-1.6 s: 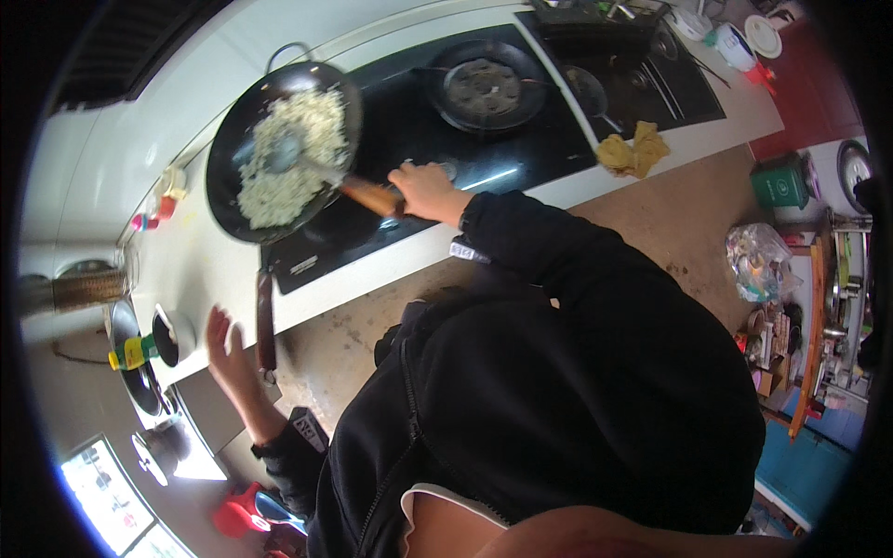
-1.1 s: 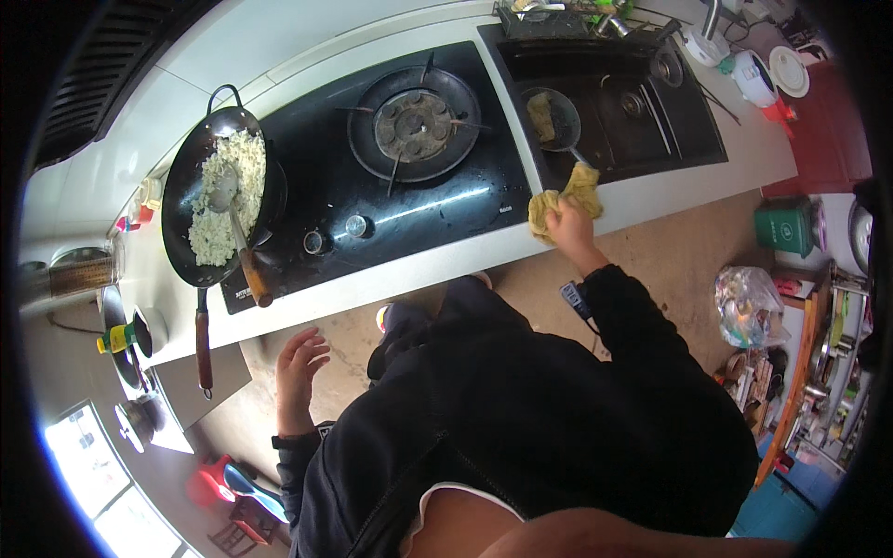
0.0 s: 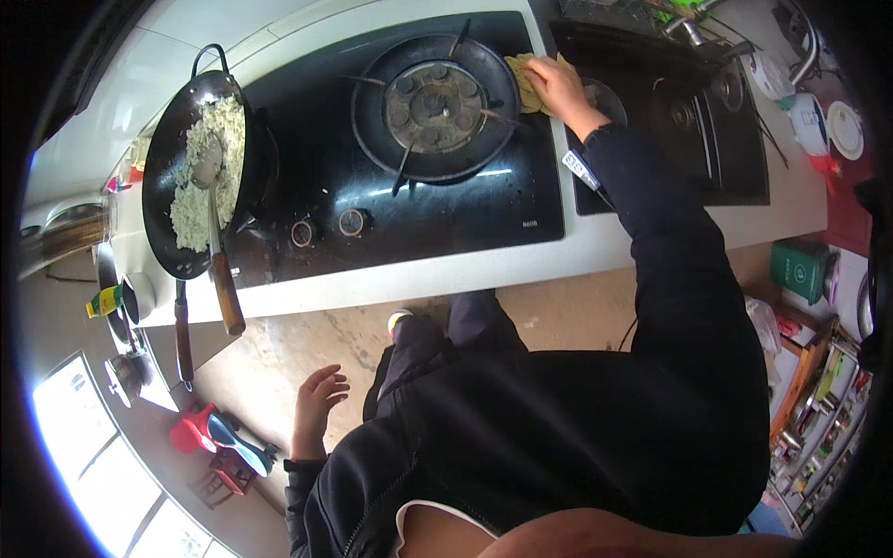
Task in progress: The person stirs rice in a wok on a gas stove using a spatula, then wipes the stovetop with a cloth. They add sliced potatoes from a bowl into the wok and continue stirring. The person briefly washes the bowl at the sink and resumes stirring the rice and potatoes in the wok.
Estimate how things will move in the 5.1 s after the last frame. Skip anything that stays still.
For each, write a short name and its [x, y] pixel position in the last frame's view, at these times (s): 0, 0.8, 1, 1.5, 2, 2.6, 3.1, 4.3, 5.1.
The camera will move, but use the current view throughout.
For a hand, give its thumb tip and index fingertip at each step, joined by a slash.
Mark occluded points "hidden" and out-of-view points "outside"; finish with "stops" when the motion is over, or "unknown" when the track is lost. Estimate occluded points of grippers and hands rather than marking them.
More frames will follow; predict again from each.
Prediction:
yellow cloth: [530, 81] [407, 277] [308, 336] [285, 387] [415, 283] [611, 66] [493, 8] [277, 46] [305, 94]
left hand: [331, 378]/[338, 367] [294, 408]/[302, 395] [287, 394]/[290, 376] [296, 357]/[308, 338] [389, 272]/[378, 218] [363, 291]/[368, 269] [353, 366]/[358, 354] [359, 386]/[362, 375] [352, 382]/[355, 369]
right hand: [525, 72]/[526, 67] [372, 259]/[377, 257] [293, 305]/[297, 300] [318, 377]/[305, 324] [452, 259]/[452, 234] outside [490, 5]/[496, 1] [303, 80]/[286, 85] [329, 109]/[322, 108]

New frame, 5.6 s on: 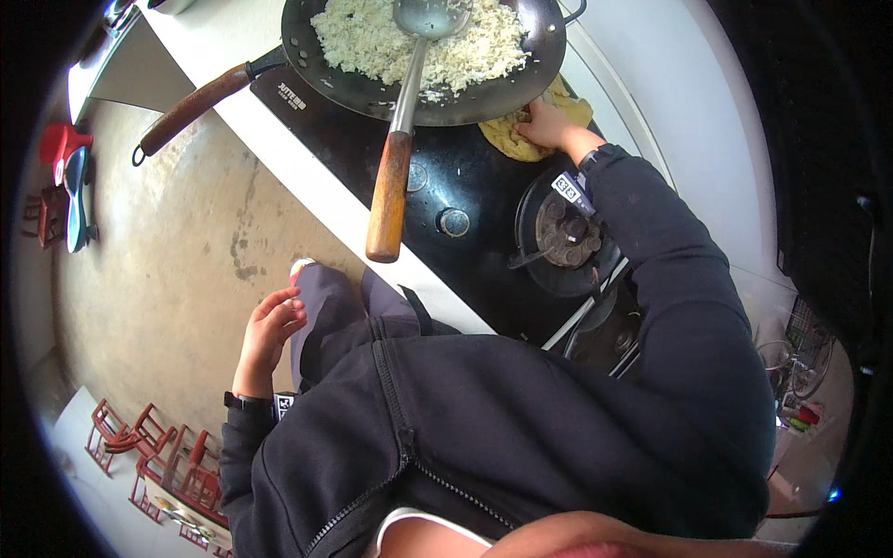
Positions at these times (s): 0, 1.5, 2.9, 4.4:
yellow cloth: [530, 126] [485, 224] [339, 121] outside
left hand: [286, 303]/[296, 292] [361, 296]/[375, 273] [342, 156]/[363, 122] outside
right hand: [511, 128]/[521, 99] [484, 269]/[476, 261] [678, 328]/[678, 318] [330, 409]/[335, 408]

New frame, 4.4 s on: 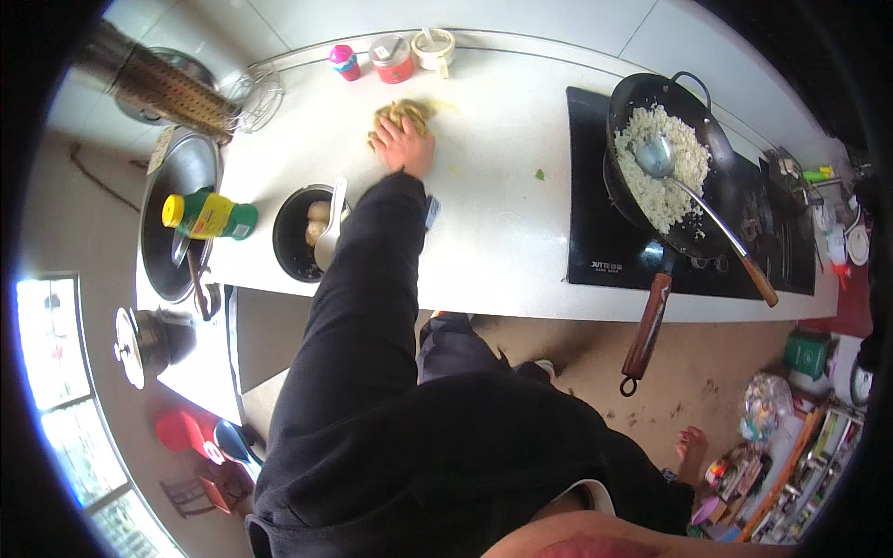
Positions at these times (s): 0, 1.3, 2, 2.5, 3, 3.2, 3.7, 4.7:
yellow cloth: [399, 120] [554, 211] [491, 73] [481, 179] [480, 245] [484, 242] [297, 278] [433, 124]
dark metal bowl: [310, 233] [310, 233] [310, 233] [310, 233] [310, 233] [310, 233] [324, 232] [631, 149]
white rice paddle: [331, 232] [331, 232] [331, 232] [331, 232] [331, 232] [331, 232] [353, 231] [624, 148]
left hand: [423, 134]/[399, 115] [530, 250]/[556, 235] [492, 103]/[494, 78] [493, 215]/[493, 184] [469, 253]/[468, 241] [489, 268]/[493, 255] [293, 303]/[299, 281] [569, 157]/[576, 163]
right hand: [687, 429]/[688, 426] [596, 464]/[596, 461] [565, 476]/[566, 473] [574, 466]/[575, 461] [575, 471]/[576, 467] [546, 430]/[545, 424] [368, 245]/[377, 244] [646, 195]/[657, 188]

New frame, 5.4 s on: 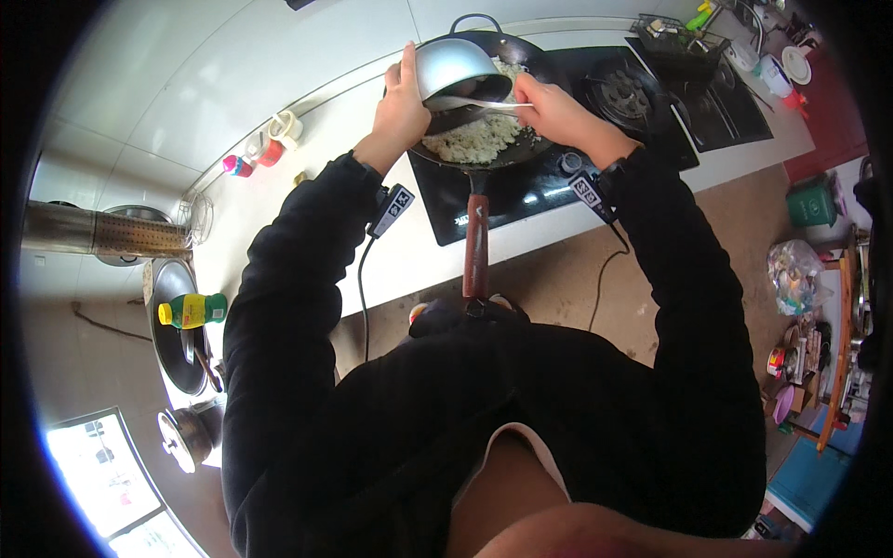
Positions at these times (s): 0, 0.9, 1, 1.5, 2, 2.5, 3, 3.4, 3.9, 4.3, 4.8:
dark metal bowl: [455, 78] [433, 55] [416, 58] [415, 62] [423, 63] [440, 68] [431, 52] [439, 51] [451, 53] [461, 53] [469, 60]
white rice paddle: [467, 103] [420, 41] [412, 74] [429, 50] [440, 74] [450, 72] [438, 39] [425, 41] [450, 52] [462, 88] [460, 91]
left hand: [420, 108]/[405, 48] [411, 99]/[405, 71] [393, 98]/[400, 88] [389, 101]/[371, 65] [386, 101]/[355, 56] [404, 95]/[370, 46] [395, 86]/[365, 40] [395, 85]/[377, 31] [408, 78]/[389, 24] [409, 80]/[404, 23] [412, 81]/[416, 22]
right hand: [516, 104]/[524, 100] [464, 64]/[446, 46] [465, 84]/[434, 71] [492, 68]/[457, 39] [508, 90]/[462, 71] [496, 71]/[464, 62] [477, 47]/[454, 30] [479, 41]/[442, 33] [494, 66]/[473, 50] [505, 87]/[481, 80] [495, 111]/[477, 94]

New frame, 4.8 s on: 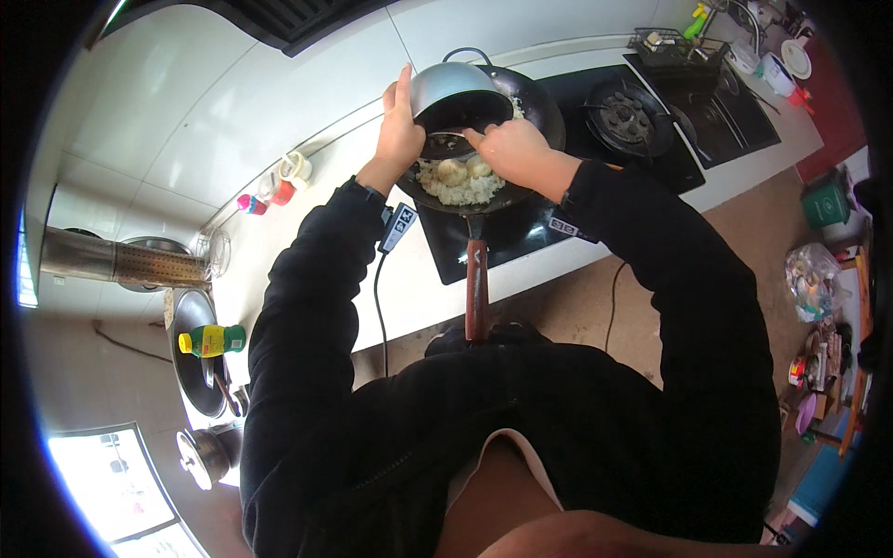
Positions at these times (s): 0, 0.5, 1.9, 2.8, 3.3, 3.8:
dark metal bowl: [460, 102] [449, 94] [734, 113] [712, 131] stops
white rice paddle: [452, 135] [458, 146] [742, 124] [719, 132] stops
left hand: [408, 125]/[406, 66] [409, 115]/[414, 60] [713, 102]/[709, 107] [686, 131]/[679, 136] [713, 117]/[722, 120] [708, 126]/[713, 128]
right hand: [491, 151]/[472, 134] [498, 161]/[481, 142] [811, 179]/[813, 171] [719, 63]/[714, 58] [722, 118]/[722, 123] [717, 129]/[714, 133]

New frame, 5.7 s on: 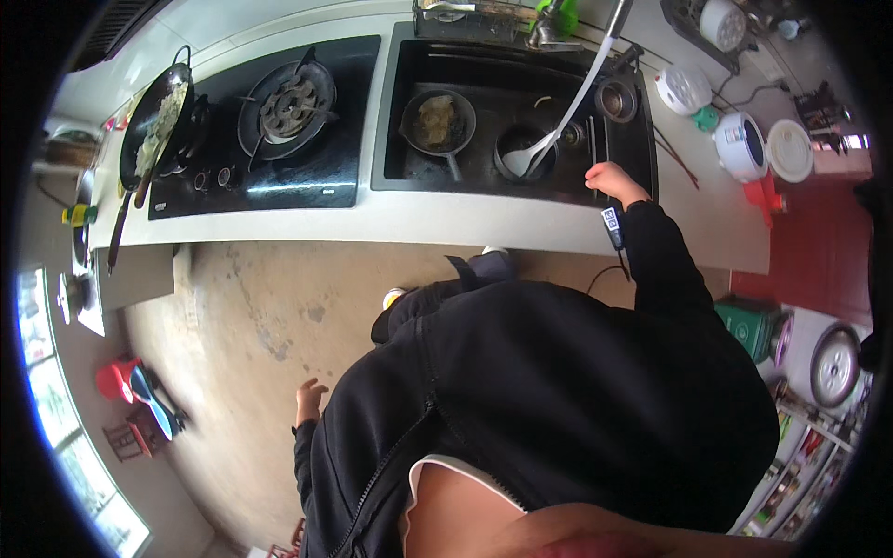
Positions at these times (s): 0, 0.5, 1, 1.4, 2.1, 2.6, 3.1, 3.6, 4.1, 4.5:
metal spatula with wooden handle: hidden hidden [167, 163] [167, 163] [179, 122] [172, 87] [155, 132] [161, 138] [183, 113] [147, 115]
metal faucet lever: [561, 46] [571, 50] [579, 53] [562, 48] hidden hidden hidden hidden hidden hidden
left hand: [326, 388]/[314, 376] [298, 381]/[293, 371] [294, 372]/[287, 369] [240, 353]/[233, 353] [130, 243]/[134, 232] [135, 243]/[138, 230] [137, 241]/[142, 226] stops
right hand: [586, 185]/[587, 178] [518, 111]/[536, 94] [585, 62]/[594, 63] [550, 23]/[560, 28] [128, 159]/[131, 150] [97, 91]/[105, 92] [104, 185]/[104, 182] [113, 183]/[113, 181] [128, 139]/[133, 140] [85, 161]/[92, 155]

